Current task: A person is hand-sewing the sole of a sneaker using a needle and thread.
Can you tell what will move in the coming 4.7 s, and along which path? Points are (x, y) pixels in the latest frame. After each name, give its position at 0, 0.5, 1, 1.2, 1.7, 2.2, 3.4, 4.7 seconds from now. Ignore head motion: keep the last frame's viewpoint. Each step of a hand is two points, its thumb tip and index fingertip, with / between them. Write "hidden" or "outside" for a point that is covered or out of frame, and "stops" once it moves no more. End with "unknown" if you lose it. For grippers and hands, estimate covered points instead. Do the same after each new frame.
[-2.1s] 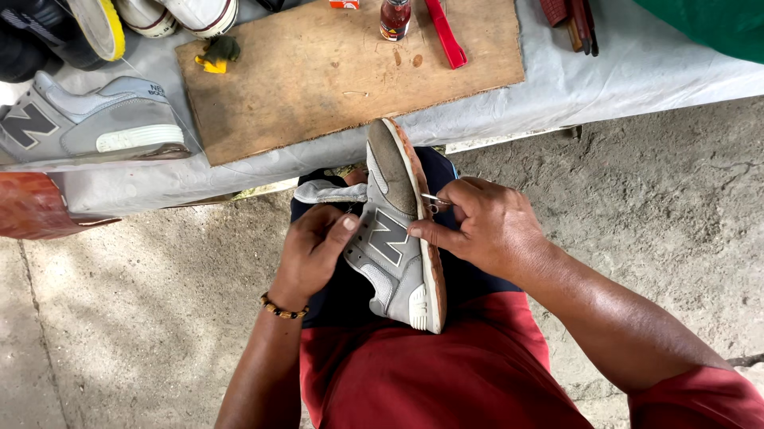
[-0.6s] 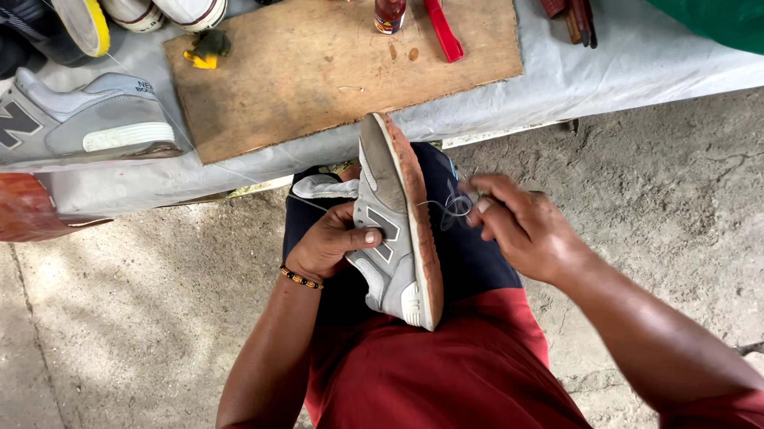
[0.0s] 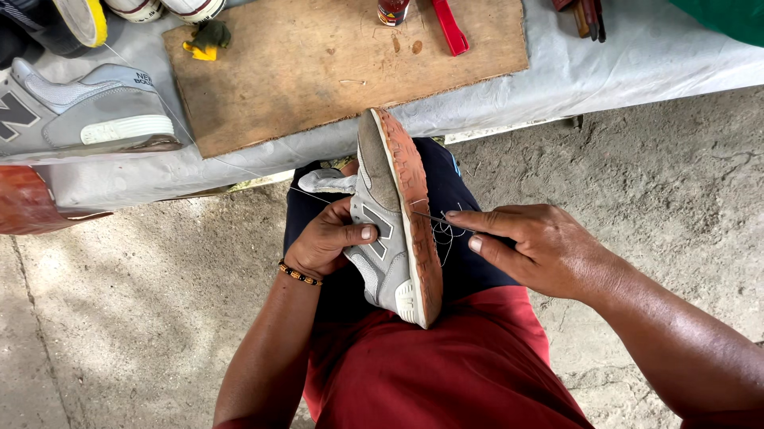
grey sneaker with brown toe and orange sole: (396, 220) (397, 221) (403, 215) (406, 213) (407, 210) (400, 214) (417, 231) (414, 232)
sewing awl with wooden handle: (456, 224) (455, 222) (462, 207) (462, 205) (440, 206) hidden (471, 206) hidden
white sewing thread: (444, 231) (443, 231) (447, 223) (449, 220) (448, 220) (441, 219) (457, 220) (448, 232)
left hand: (379, 240)/(384, 217) (379, 240)/(385, 217) (407, 228)/(410, 211) (415, 226)/(416, 215) (422, 220)/(424, 212) (404, 227)/(403, 206) (349, 240)/(333, 220) (404, 223)/(410, 217)
right hand: (474, 240)/(447, 216) (475, 235)/(447, 216) (504, 220)/(462, 203) (505, 218)/(462, 202) (483, 219)/(442, 205) (467, 205)/(429, 197) (496, 209)/(468, 204) (444, 212)/(462, 220)

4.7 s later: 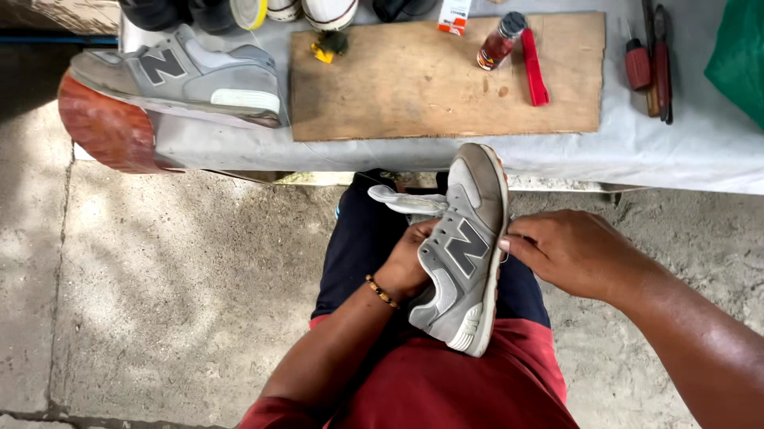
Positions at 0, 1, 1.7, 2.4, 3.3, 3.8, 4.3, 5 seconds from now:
grey sneaker with brown toe and orange sole: (468, 250) (456, 245) (460, 241) (451, 244) stops
sewing awl with wooden handle: hidden (516, 269) (512, 240) (519, 242) (540, 274) (554, 296) (508, 233) hidden
white sewing thread: (504, 256) (498, 253) (499, 242) (502, 250) (531, 222) (528, 242) (502, 238) (496, 240)
left hand: (459, 241)/(465, 237) (461, 236)/(458, 235) (409, 242)/(395, 255) (403, 243)/(387, 257) (395, 229)/(389, 236) (445, 262)/(438, 264) (418, 247)/(416, 254) (407, 234)/(393, 248)
right hand: (506, 236)/(518, 249) (511, 239)/(495, 257) (481, 253)/(504, 256) (529, 241)/(516, 233) (579, 243)/(576, 230) (594, 241)/(584, 268) (478, 245)/(507, 238) (483, 249)/(507, 242)

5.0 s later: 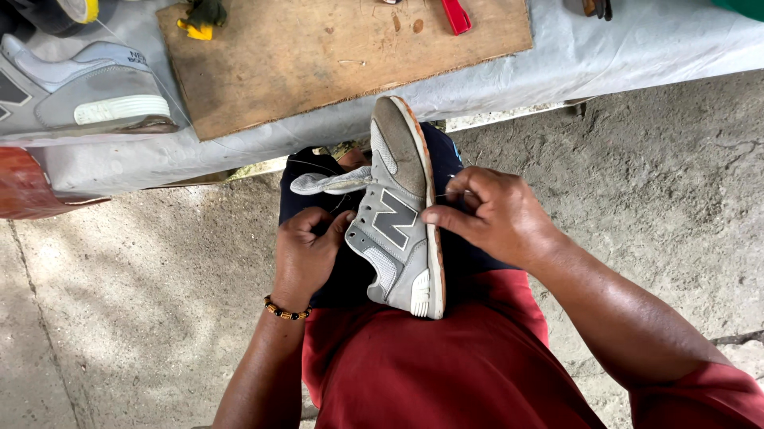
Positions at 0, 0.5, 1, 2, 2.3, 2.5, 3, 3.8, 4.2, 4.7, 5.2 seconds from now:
sewing awl with wooden handle: hidden hidden (463, 206) (454, 206) (439, 205) (440, 205) (441, 203) (444, 200) hidden hidden hidden
white sewing thread: (442, 197) (445, 159) (448, 185) (443, 200) (444, 197) (443, 196) (447, 201) (453, 240) (454, 243) (455, 243) (452, 214)
left hand: (351, 213)/(341, 230) (405, 232)/(401, 221) (399, 225)/(396, 210) (404, 228)/(396, 224) (405, 224)/(400, 215) (408, 227)/(399, 223) (408, 223)/(399, 219) (339, 232)/(342, 235) (397, 218)/(397, 213) (414, 233)/(404, 219) (406, 214)/(400, 210)
right hand: (427, 211)/(452, 198) (471, 180)/(459, 167) (485, 227)/(463, 195) (497, 223)/(457, 201) (488, 224)/(446, 200) (484, 223)/(438, 203) (466, 214)/(431, 203) (475, 206)/(454, 200) (442, 205)/(452, 208) (439, 198)/(473, 208) (439, 226)/(461, 210)

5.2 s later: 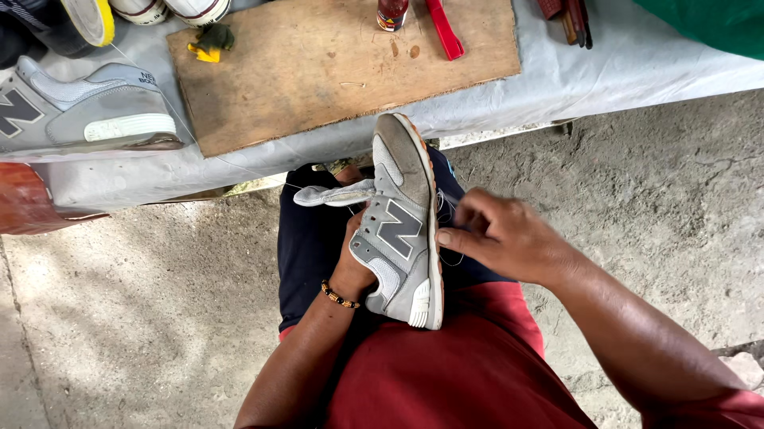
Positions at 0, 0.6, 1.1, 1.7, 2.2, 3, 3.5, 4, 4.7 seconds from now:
sewing awl with wooden handle: hidden (458, 206) (458, 208) (457, 215) (529, 249) (488, 266) (445, 212) (442, 208) (485, 215)
white sewing thread: (449, 226) (451, 210) (447, 228) (446, 222) (465, 189) (461, 215) (445, 212) (441, 215) (466, 165)
left hand: (404, 228)/(397, 224) (386, 226)/(382, 224) (360, 230)/(348, 246) (350, 219)/(339, 241) (319, 208)/(327, 232) (394, 242)/(387, 238) (392, 244)/(382, 241) (359, 223)/(349, 240) (392, 223)/(402, 227)
right hand: (436, 239)/(457, 223) (430, 240)/(451, 231) (469, 210)/(459, 205) (475, 217)/(464, 213) (539, 201)/(510, 172) (486, 214)/(479, 237) (421, 230)/(443, 204) (420, 230)/(448, 223) (476, 176)/(474, 158)

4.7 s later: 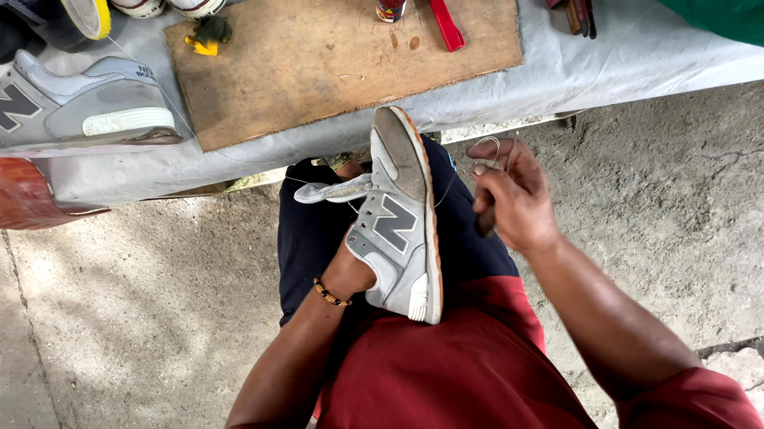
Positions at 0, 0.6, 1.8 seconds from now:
grey sneaker with brown toe and orange sole: (400, 218) (364, 244) (356, 251)
sewing awl with wooden handle: (487, 209) (457, 190) (422, 223)
white sewing thread: (468, 158) (418, 197) (407, 198)
left hand: (393, 217)/(403, 221) (375, 222)/(401, 218) (364, 250)/(368, 244)
right hand: (478, 169)/(476, 152) (463, 207)/(443, 197) (450, 230)/(422, 215)

